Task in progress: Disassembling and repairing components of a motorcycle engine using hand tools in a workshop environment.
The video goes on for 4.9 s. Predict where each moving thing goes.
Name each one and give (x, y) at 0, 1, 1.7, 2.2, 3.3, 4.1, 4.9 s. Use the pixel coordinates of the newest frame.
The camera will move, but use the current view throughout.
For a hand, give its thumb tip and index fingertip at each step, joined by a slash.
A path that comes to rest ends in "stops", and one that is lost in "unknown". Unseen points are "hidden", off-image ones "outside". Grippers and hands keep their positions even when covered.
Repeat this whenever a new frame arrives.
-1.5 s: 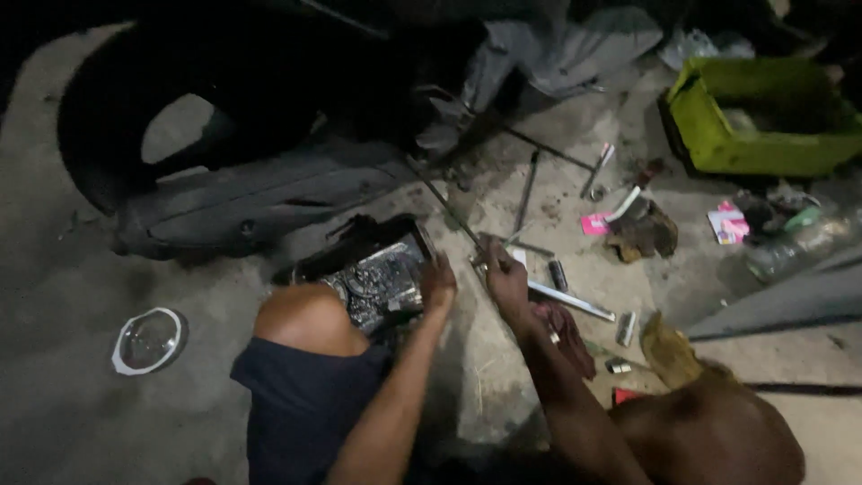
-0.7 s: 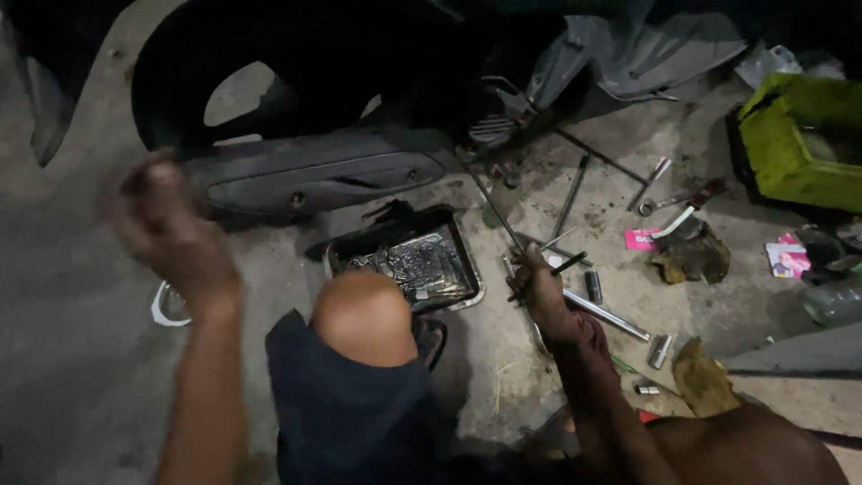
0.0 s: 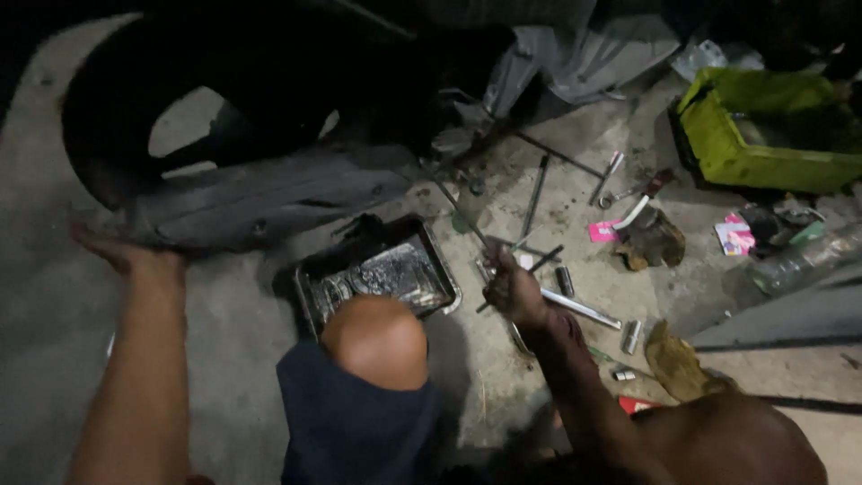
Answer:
long T-handle socket wrench: (475, 232) (481, 232) (487, 223) (483, 214) (471, 223) (472, 223) (478, 218)
left hand: (75, 232)/(107, 208) (498, 232)/(465, 223) (502, 233)/(501, 236) (500, 229)/(503, 228) (489, 230)/(499, 227) (489, 233)/(497, 232) (490, 217)/(487, 215)
right hand: (508, 249)/(494, 263) (528, 249)/(506, 258) (513, 270)/(523, 302) (514, 281)/(522, 252) (502, 297)/(513, 275) (503, 298)/(514, 272) (530, 299)/(524, 234)

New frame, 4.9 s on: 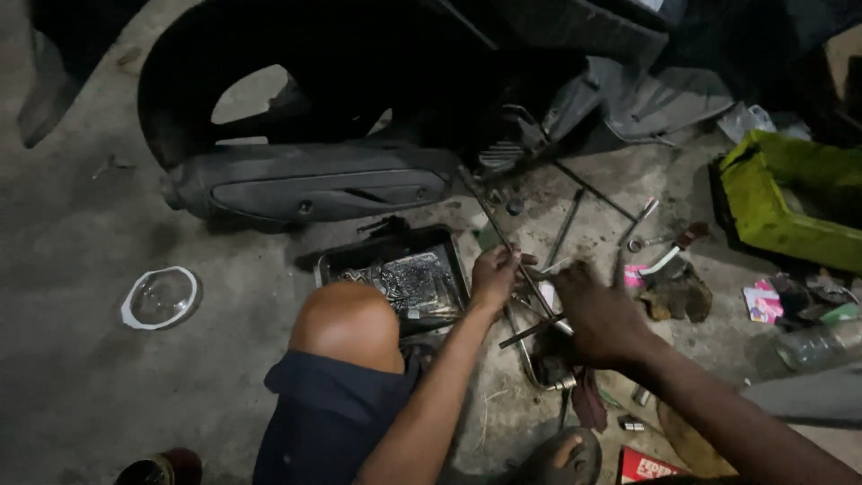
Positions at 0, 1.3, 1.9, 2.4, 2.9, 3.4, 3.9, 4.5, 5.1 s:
long T-handle socket wrench: (512, 251) (519, 210) (518, 210) (519, 207) (520, 210) (518, 211) (518, 208) (515, 202) (516, 211)
left hand: (521, 251)/(518, 249) (523, 207)/(516, 202) (529, 203)/(518, 198) (516, 207)/(509, 201) (521, 204)/(512, 200) (519, 205)/(521, 198) (521, 203)/(527, 196) (518, 198)/(520, 191) (533, 206)/(522, 203)
right hand: (558, 335)/(558, 272) (539, 257)/(534, 266) (540, 257)/(536, 268) (540, 259)/(535, 270) (536, 254)/(531, 268) (533, 256)/(527, 266) (537, 254)/(532, 265) (533, 253)/(526, 265) (538, 274)/(538, 267)

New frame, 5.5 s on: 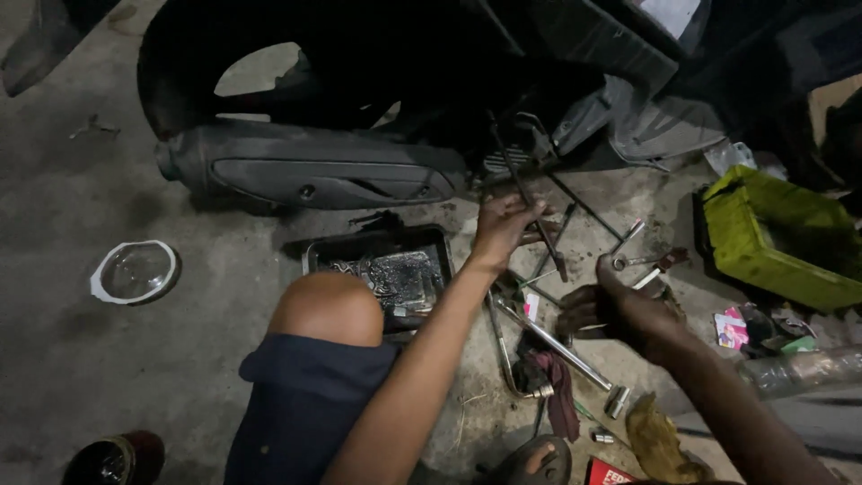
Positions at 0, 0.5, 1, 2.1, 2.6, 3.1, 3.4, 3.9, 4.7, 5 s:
left hand: (548, 200)/(542, 198) (551, 201)/(542, 198) (552, 200)/(544, 197) (553, 198)/(548, 196) (544, 202)/(539, 206) (545, 201)/(542, 201) (553, 195)/(540, 200) (542, 196)/(540, 195) (552, 194)/(559, 199) (551, 194)/(560, 193)
right hand: (596, 255)/(566, 300) (556, 266)/(565, 273) (549, 269)/(569, 266) (561, 267)/(567, 267) (558, 286)/(562, 261) (557, 261)/(534, 282) (549, 280)/(556, 271) (571, 276)/(546, 304) (572, 278)/(570, 262) (579, 292)/(578, 281)

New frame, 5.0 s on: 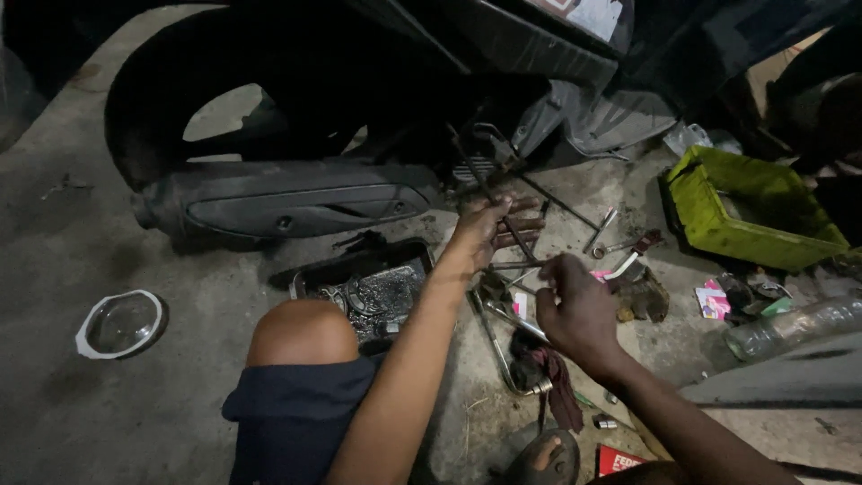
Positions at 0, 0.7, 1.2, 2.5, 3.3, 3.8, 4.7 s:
right hand: (544, 288)/(542, 278) (519, 266)/(524, 273) (540, 278)/(544, 259) (522, 289)/(539, 262) (516, 277)/(525, 271) (534, 292)/(546, 271) (529, 275)/(520, 272)

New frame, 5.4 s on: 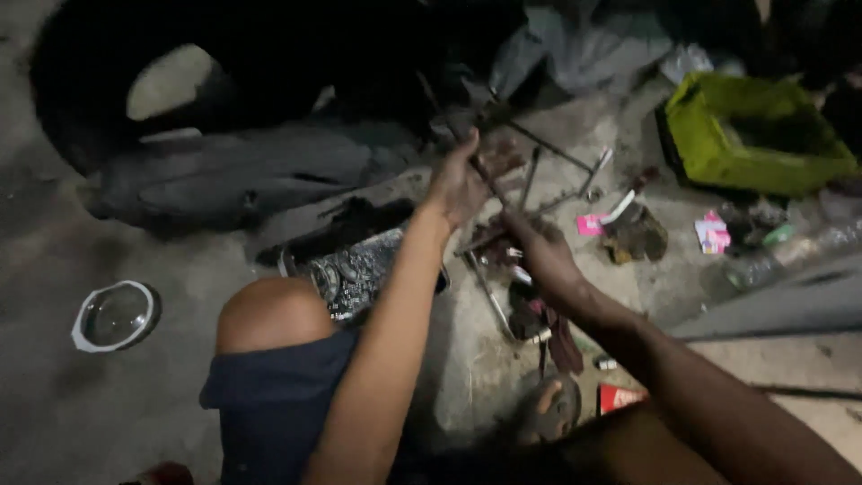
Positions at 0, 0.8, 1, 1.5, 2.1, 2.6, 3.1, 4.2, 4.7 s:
left hand: (485, 124)/(493, 135) (468, 133)/(488, 135) (465, 132)/(486, 132) (472, 127)/(498, 133) (474, 126)/(496, 136) (473, 121)/(490, 131) (473, 119)/(491, 129) (468, 119)/(486, 133) (472, 118)/(475, 137)
right hand: (493, 208)/(498, 223) (524, 232)/(536, 193) (536, 228)/(546, 215) (510, 218)/(499, 226) (529, 232)/(518, 207) (492, 205)/(490, 227) (504, 228)/(506, 199) (499, 236)/(511, 212) (502, 210)/(492, 236)

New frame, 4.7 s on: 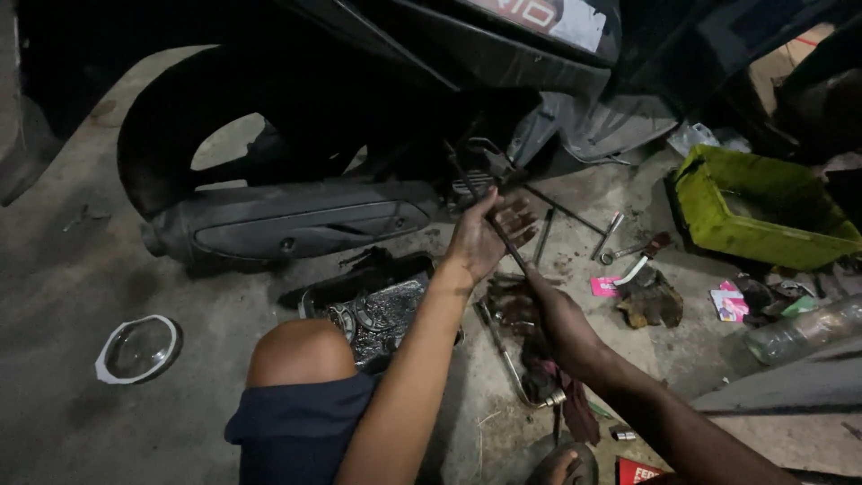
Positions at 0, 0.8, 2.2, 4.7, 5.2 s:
long T-handle socket wrench: (490, 220) (486, 229) (474, 207) hidden hidden
left hand: (498, 187)/(499, 203) (496, 196)/(502, 203) (494, 212)/(497, 212) (286, 371)/(256, 310) outside
right hand: (524, 271)/(512, 294) (540, 291)/(529, 286) (449, 148)/(456, 152) unknown

